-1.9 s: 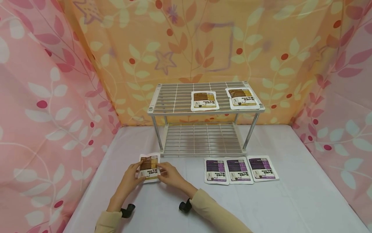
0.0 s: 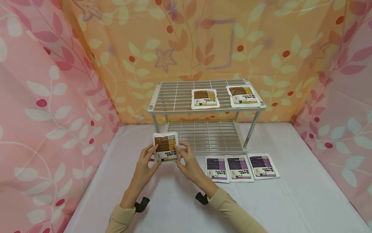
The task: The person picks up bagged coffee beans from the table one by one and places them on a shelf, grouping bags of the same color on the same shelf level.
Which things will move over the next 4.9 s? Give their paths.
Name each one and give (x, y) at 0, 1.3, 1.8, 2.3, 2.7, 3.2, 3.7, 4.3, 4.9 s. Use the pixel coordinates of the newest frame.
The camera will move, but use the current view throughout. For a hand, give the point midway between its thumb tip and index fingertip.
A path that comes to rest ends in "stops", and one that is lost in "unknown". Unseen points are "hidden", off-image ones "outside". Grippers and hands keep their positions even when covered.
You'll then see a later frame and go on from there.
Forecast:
brown and yellow coffee bag: (166, 147) (170, 132) (172, 124) (171, 117) (170, 113) (170, 109) (170, 103) (170, 100) (171, 98)
left hand: (158, 155) (163, 144) (163, 139) (162, 134) (161, 129) (160, 123) (161, 118) (161, 111) (161, 108)
right hand: (174, 154) (179, 143) (180, 138) (178, 132) (177, 127) (176, 122) (175, 116) (175, 109) (175, 108)

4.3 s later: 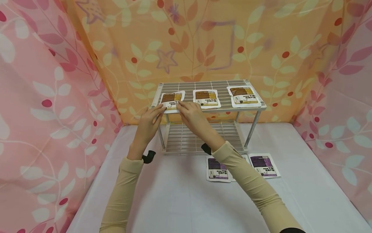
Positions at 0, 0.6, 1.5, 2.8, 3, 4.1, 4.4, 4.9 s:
left hand: (163, 111) (163, 108) (164, 112) (177, 130) (181, 134) (192, 146) (195, 150) (199, 156)
right hand: (176, 109) (177, 108) (178, 112) (198, 130) (202, 132) (215, 143) (219, 146) (222, 152)

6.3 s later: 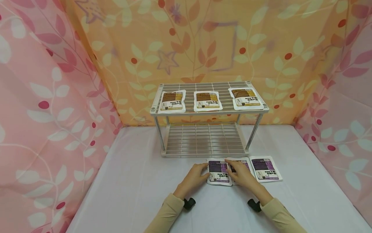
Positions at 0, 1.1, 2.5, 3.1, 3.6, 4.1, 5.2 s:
purple and white coffee bag: (219, 172) (217, 170) (214, 166) (210, 161) (205, 156) (199, 152) (185, 146)
left hand: (209, 169) (211, 172) (208, 171) (203, 167) (197, 163) (193, 161) (179, 154)
right hand: (226, 166) (222, 170) (219, 170) (216, 167) (211, 162) (204, 159) (190, 154)

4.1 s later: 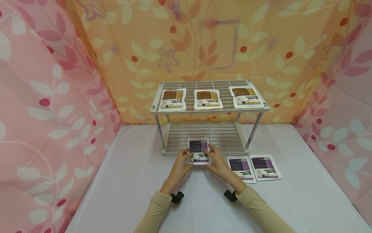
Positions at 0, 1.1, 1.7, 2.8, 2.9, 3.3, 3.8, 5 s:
purple and white coffee bag: (199, 151) (185, 145) (182, 142) (179, 142) stops
left hand: (193, 159) (179, 152) (176, 149) (176, 149) (176, 149) (181, 149) (189, 151) (210, 160)
right hand: (204, 158) (190, 152) (186, 150) (182, 149) (182, 149) (185, 149) (193, 149) (216, 155)

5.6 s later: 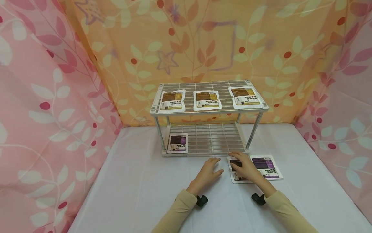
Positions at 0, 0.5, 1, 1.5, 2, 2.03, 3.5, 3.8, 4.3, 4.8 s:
purple and white coffee bag: (241, 170) (241, 170) (241, 170) (241, 169) (238, 170) (238, 170) (220, 159) (214, 156) (209, 152) (206, 146)
left hand: (222, 165) (229, 170) (233, 171) (233, 171) (231, 171) (231, 172) (212, 169) (207, 166) (202, 161) (201, 155)
right hand: (229, 160) (241, 163) (248, 166) (246, 168) (243, 172) (242, 172) (225, 166) (220, 164) (214, 159) (211, 153)

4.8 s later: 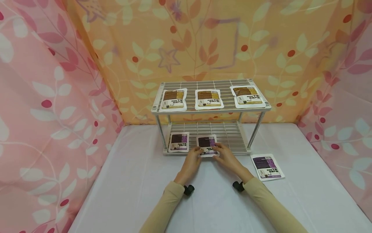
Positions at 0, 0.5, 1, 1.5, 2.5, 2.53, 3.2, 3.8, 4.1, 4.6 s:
left hand: (202, 155) (200, 152) (201, 150) (205, 150) (228, 161) (229, 161) (244, 169) (256, 176) (260, 176) (262, 175)
right hand: (212, 153) (211, 150) (209, 149) (214, 150) (235, 155) (236, 155) (254, 156) (268, 162) (272, 163) (272, 168)

